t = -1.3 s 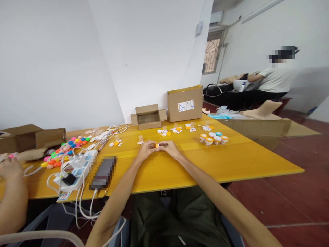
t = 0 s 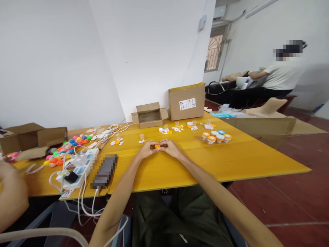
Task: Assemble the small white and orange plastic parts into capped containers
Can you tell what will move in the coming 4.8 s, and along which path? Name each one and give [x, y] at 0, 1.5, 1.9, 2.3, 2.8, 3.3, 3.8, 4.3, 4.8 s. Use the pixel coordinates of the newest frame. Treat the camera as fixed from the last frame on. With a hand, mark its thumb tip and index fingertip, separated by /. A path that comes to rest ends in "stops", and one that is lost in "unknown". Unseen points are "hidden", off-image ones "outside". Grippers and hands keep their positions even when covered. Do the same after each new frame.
orange plastic cap: [157, 147] [158, 143] [161, 141] [160, 141] [158, 146] stops
right hand: [156, 150]/[157, 148] [158, 144]/[160, 145] [160, 141]/[162, 142] [160, 142]/[161, 143] [157, 149]/[158, 148] stops

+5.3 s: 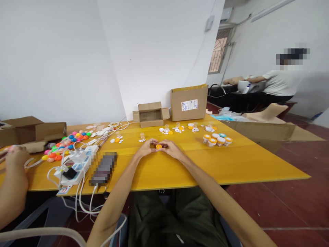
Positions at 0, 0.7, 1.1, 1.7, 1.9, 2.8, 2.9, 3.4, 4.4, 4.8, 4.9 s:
left hand: [159, 152]/[158, 143] [159, 152]/[158, 144] [158, 151]/[158, 144] [141, 138]/[143, 135] [138, 138]/[140, 135] [144, 142]/[146, 139] [143, 142]/[145, 139] [141, 142]/[143, 140] [140, 139]/[140, 138] [143, 139]/[142, 138] [143, 139]/[142, 138]
right hand: [157, 150]/[155, 147] [157, 150]/[156, 147] [157, 150]/[155, 147] [156, 150]/[156, 146] [156, 150]/[156, 146] [156, 151]/[155, 147] [156, 151]/[155, 147] [156, 152]/[155, 146] [144, 143]/[148, 142] stops

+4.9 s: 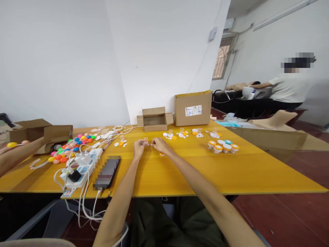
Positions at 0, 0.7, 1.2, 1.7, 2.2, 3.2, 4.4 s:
small white plastic piece: [144, 144] [148, 143] [152, 141] [154, 142] stops
small white plastic piece: [151, 145] [153, 144] [158, 142] stops
left hand: [147, 144]/[146, 142] [149, 144]/[147, 141] [155, 143]/[151, 144] [156, 142]/[153, 144] stops
right hand: [150, 147]/[150, 147] [153, 146]/[152, 147] [155, 144]/[155, 143] stops

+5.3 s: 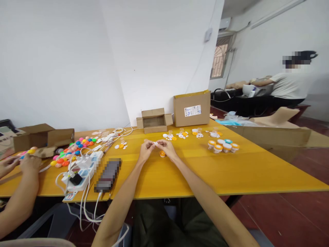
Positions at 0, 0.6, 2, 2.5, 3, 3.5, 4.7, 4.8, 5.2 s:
small white plastic piece: [154, 143] [154, 143] [154, 144] [154, 144] [155, 144] [147, 145] [154, 143] stops
left hand: [157, 144]/[154, 146] [157, 145]/[153, 145] [157, 145]/[154, 145] [157, 145]/[154, 146] [158, 145]/[154, 147] [149, 143]/[149, 143] [156, 142]/[154, 146] [155, 142]/[154, 145] [158, 143]/[156, 145]
right hand: [154, 145]/[154, 144] [153, 144]/[154, 145] [154, 146]/[154, 146] [155, 146]/[155, 147] [155, 147]/[155, 147] [157, 145]/[156, 145] [160, 140]/[160, 142] [159, 141]/[158, 143] [157, 143]/[157, 142]

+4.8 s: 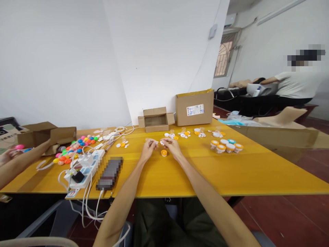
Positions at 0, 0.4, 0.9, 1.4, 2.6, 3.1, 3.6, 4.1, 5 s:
right hand: [160, 140]/[160, 142] [159, 142]/[159, 141] [158, 142]/[157, 141] [158, 141]/[157, 141] [156, 145]/[156, 144] stops

